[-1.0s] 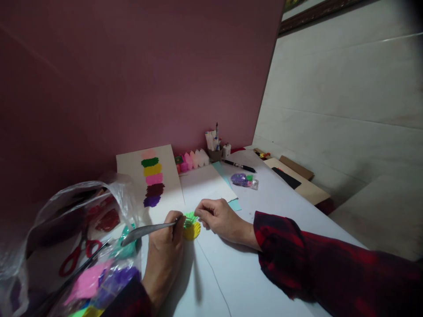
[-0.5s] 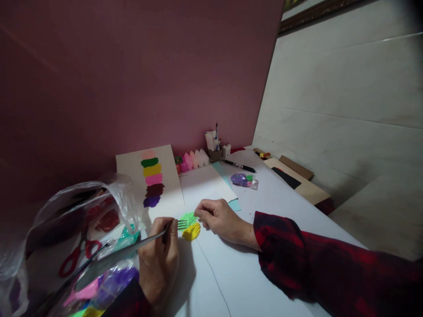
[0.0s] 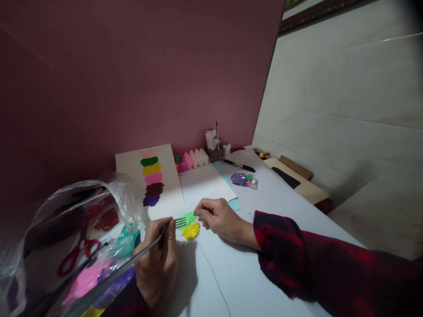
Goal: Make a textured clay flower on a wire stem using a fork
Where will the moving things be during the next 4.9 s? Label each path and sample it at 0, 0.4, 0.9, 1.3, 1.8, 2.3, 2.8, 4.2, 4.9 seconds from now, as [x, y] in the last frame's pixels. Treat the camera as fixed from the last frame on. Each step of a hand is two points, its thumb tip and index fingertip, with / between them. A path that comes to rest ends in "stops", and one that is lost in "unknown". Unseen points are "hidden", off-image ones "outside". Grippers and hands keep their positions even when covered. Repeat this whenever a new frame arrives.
metal fork: [137, 256] [135, 251] [154, 259] [156, 258] [156, 254] [154, 248] [148, 254] [151, 245] [146, 245]
left hand: [172, 224]/[174, 225] [168, 231]/[171, 233] [182, 239]/[182, 244] [182, 239]/[183, 244] [184, 236]/[184, 241] [179, 238]/[179, 243] [177, 239]/[177, 242] stops

